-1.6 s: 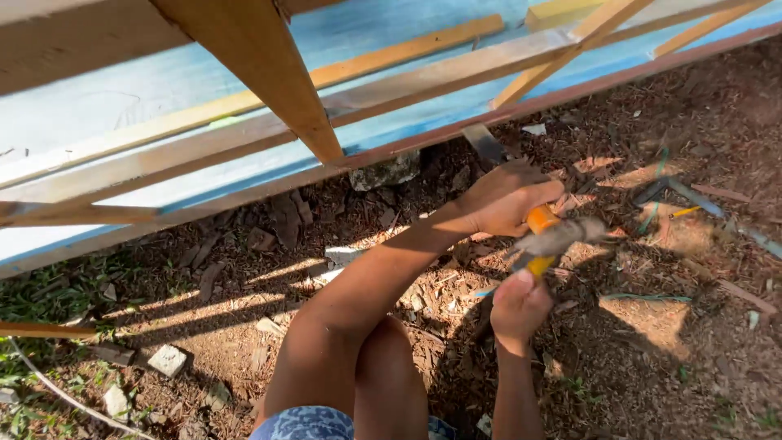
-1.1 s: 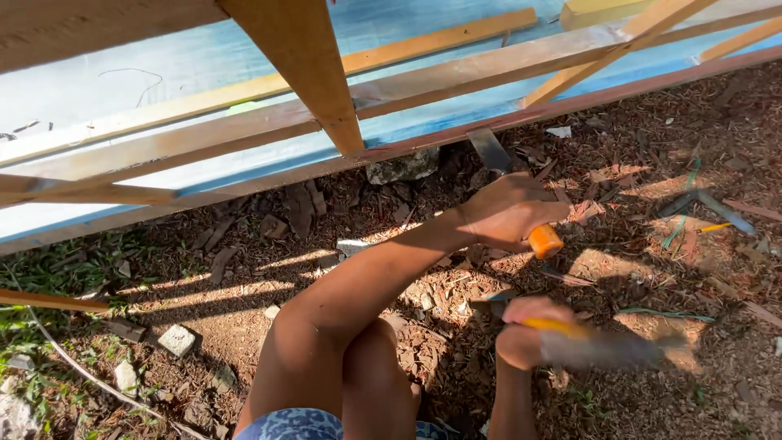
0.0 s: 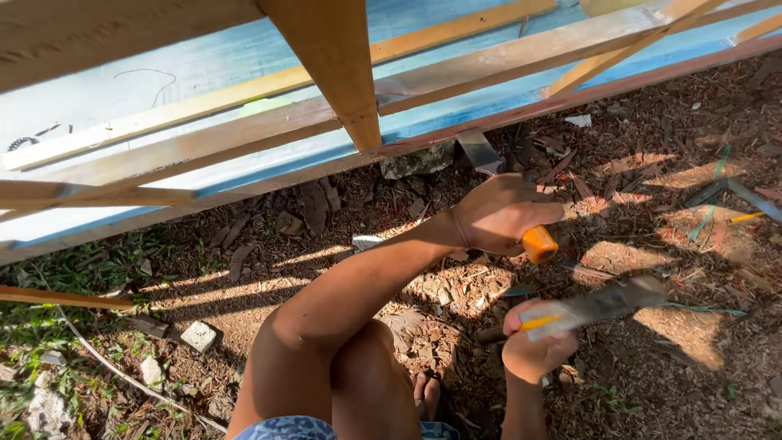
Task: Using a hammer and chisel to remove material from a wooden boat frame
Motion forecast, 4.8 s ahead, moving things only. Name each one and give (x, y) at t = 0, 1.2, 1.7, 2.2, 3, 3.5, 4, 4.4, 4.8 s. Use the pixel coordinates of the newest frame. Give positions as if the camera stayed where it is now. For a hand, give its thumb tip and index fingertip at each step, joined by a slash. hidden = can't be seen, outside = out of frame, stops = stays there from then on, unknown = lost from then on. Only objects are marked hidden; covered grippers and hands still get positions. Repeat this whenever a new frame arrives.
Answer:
chisel with orange handle: (538, 242) (504, 249) (491, 261) (486, 258) (463, 260) (467, 266) (461, 267) (521, 270) (531, 301)
claw hammer with yellow and black handle: (546, 323) (504, 300) (534, 334) (492, 334) (490, 313) (476, 338) (495, 348) (513, 300) (545, 335)
left hand: (544, 235)/(540, 228) (502, 238)/(498, 233) (496, 249)/(499, 237) (496, 244)/(486, 237) (481, 256)/(473, 245) (480, 256)/(478, 245) (474, 259)/(471, 247) (498, 251)/(506, 256) (497, 290)/(510, 294)
right hand: (567, 330)/(521, 324) (498, 311)/(488, 319) (551, 325)/(529, 309) (480, 338)/(474, 324) (509, 324)/(488, 311) (455, 334)/(474, 303) (506, 340)/(472, 327) (521, 303)/(487, 312) (514, 260)/(507, 262)

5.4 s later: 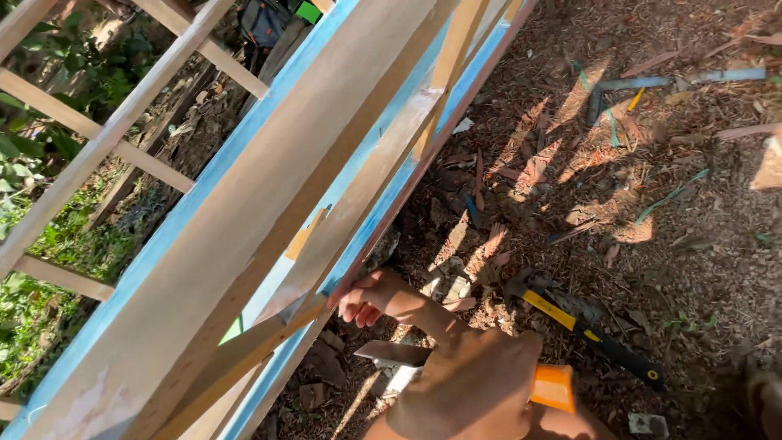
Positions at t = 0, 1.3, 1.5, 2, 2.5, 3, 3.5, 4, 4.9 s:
chisel with orange handle: (550, 386) (587, 168) (615, 121) (530, 144) (519, 130) (543, 127) (550, 133) (545, 134) (554, 125)
claw hammer with yellow and black handle: (580, 330) (580, 330) (581, 320) (582, 296) (673, 191) (693, 199) (691, 221) (580, 208) (612, 216)
left hand: (493, 373)/(508, 370) (593, 177)/(574, 161) (618, 137)/(600, 121) (530, 137)/(510, 112) (529, 130)/(495, 110) (539, 135)/(512, 112) (537, 132)/(522, 125) (541, 136)/(515, 116) (537, 129)/(521, 110)
right hand: (344, 296)/(337, 307) (538, 271)/(530, 264) (532, 255)/(523, 248) (543, 227)/(539, 213) (695, 115)/(673, 125) (719, 177)/(708, 157) (728, 178)/(727, 172) (595, 203)/(605, 215) (632, 180)/(629, 188)

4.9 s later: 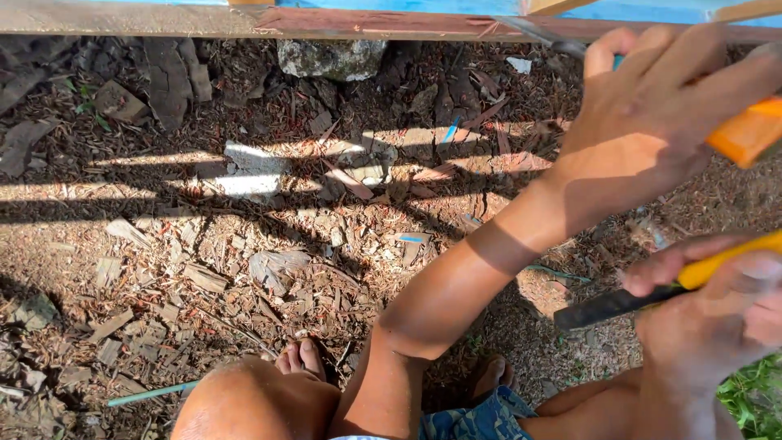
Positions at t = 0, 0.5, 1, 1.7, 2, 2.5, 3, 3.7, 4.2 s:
chisel with orange handle: (745, 132) (716, 123) (707, 87) (743, 162) (697, 126) (683, 113) (696, 102) (648, 117) (662, 62)
claw hammer with yellow and black handle: (709, 269) (682, 248) (711, 199) (712, 275) (694, 274) (659, 224) (671, 230) (607, 222) (648, 202)
left hand: (707, 118)/(777, 71) (680, 124)/(735, 62) (702, 117)/(741, 42) (726, 172)/(764, 104) (672, 107)/(713, 71) (710, 154)/(716, 61) (717, 136)/(716, 58) (682, 137)/(674, 70) (656, 92)/(675, 9)
right hand: (762, 258)/(692, 258) (718, 263)/(650, 259) (697, 215)/(629, 255) (768, 260)/(682, 272) (729, 253)/(687, 263) (667, 230)/(614, 265) (696, 233)/(633, 257) (620, 230)/(580, 255) (673, 218)/(619, 246)

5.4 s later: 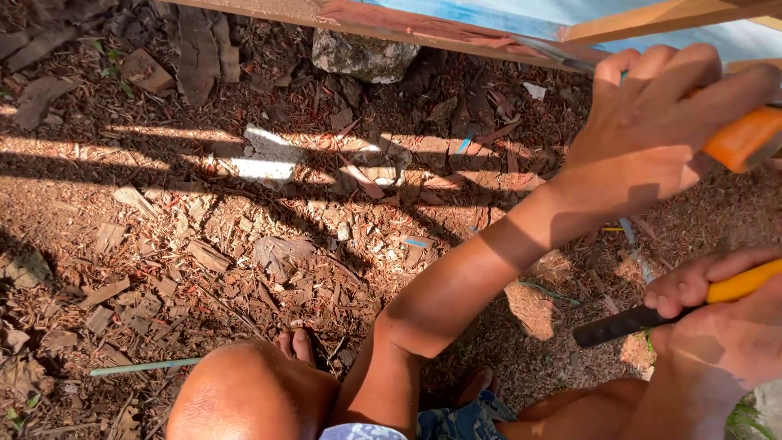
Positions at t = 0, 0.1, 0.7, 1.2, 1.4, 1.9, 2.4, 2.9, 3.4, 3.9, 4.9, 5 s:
chisel with orange handle: (742, 138) (731, 137) (714, 130) (695, 115) (659, 221) (714, 156) (722, 143) (773, 207) (764, 169) (765, 164) (746, 160) (747, 160)
claw hammer with yellow and black handle: (727, 288) (732, 301) (745, 325) (687, 218) (740, 244) (754, 325) (732, 310) (754, 307) (746, 315) (736, 296) (761, 293) (769, 306)
left hand: (742, 121)/(769, 99) (705, 164)/(742, 100) (665, 147)/(732, 91) (676, 135)/(706, 82) (684, 205)/(676, 186) (678, 164)/(736, 114) (690, 156)/(743, 100) (726, 173)/outside (728, 165)/outside (717, 170)/outside (717, 170)/(777, 123) (720, 168)/(779, 124)
right hand: (635, 326)/(722, 278) (723, 288)/(730, 288) (740, 308)/(721, 307) (729, 308)/(640, 279) (737, 261)/(674, 281) outside/(748, 312) (775, 302)/(719, 300) outside/(743, 298) (779, 307)/(743, 301) outside/(708, 291) outside/(737, 281) outside/(754, 291)

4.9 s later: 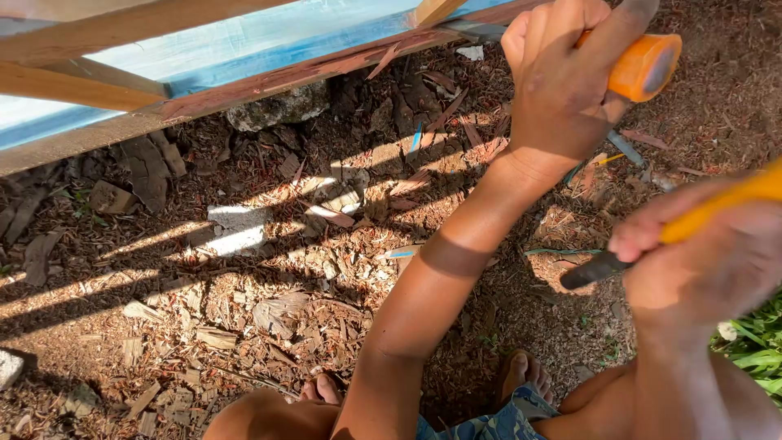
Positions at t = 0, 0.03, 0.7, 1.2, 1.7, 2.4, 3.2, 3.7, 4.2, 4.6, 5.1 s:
chisel with orange handle: (640, 67) (642, 66) (627, 81) (606, 49) (601, 49) (627, 61) (594, 98) (555, 80) (511, 118) (495, 127) (471, 127)
claw hammer with yellow and black handle: (696, 220) (708, 233) (699, 220) (641, 148) (649, 152) (725, 223) (696, 181) (651, 202) (616, 239) (629, 255) (547, 233)
left hand: (621, 86)/(648, 17) (624, 83)/(651, 17) (634, 73)/(640, 16) (628, 62)/(630, 12) (604, 67)/(617, 18) (630, 65)/(651, 7) (612, 92)/(603, 43) (578, 77)/(567, 21) (538, 100)/(509, 63) (478, 81)/(474, 80) (482, 107)/(456, 78)
right hand: (715, 194)/(669, 213) (751, 212)/(690, 219) (732, 210)/(655, 224) (632, 166)/(583, 220) (638, 168)/(601, 220) outside/(698, 218) (690, 194)/(628, 242) (632, 212)/(604, 221) (652, 208)/(597, 240) (589, 263)/(625, 239) (550, 230)/(536, 252)

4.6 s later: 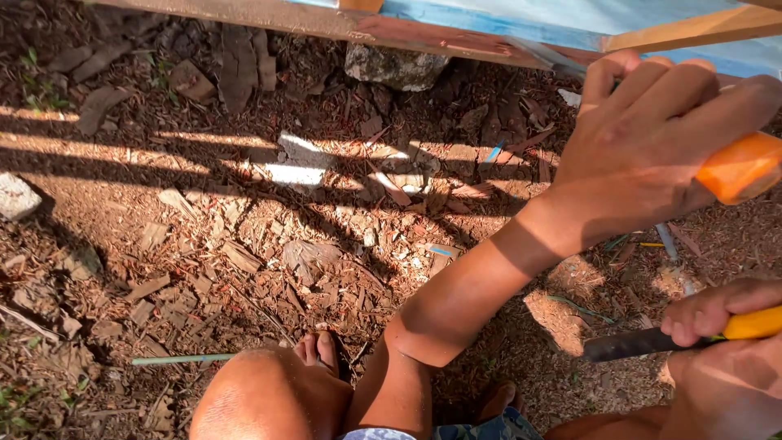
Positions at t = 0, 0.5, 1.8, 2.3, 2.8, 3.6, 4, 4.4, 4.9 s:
chisel with orange handle: (737, 166) (705, 158) (723, 129) (720, 152) (683, 156) (676, 156) (631, 127) (638, 132) (560, 112)
claw hammer with yellow and black handle: (739, 326) (705, 277) (697, 280) (739, 306) (676, 239) (658, 245) (631, 220) (630, 265) (633, 232)
left hand: (733, 121)/(757, 119) (729, 145)/(725, 111) (692, 149)/(741, 65) (672, 125)/(731, 103) (649, 131)/(689, 116) (685, 153)/(696, 112) (696, 143)/(664, 87) (697, 150)/(668, 81) (601, 85)/(587, 46)
right hand: (690, 320)/(742, 311) (732, 275)/(666, 291) (714, 276)/(682, 286) (655, 336)/(732, 294) (707, 274)/(634, 276) (654, 252)/(610, 276) (606, 250)/(613, 245) (618, 264)/(616, 271) (633, 261)/(624, 263)

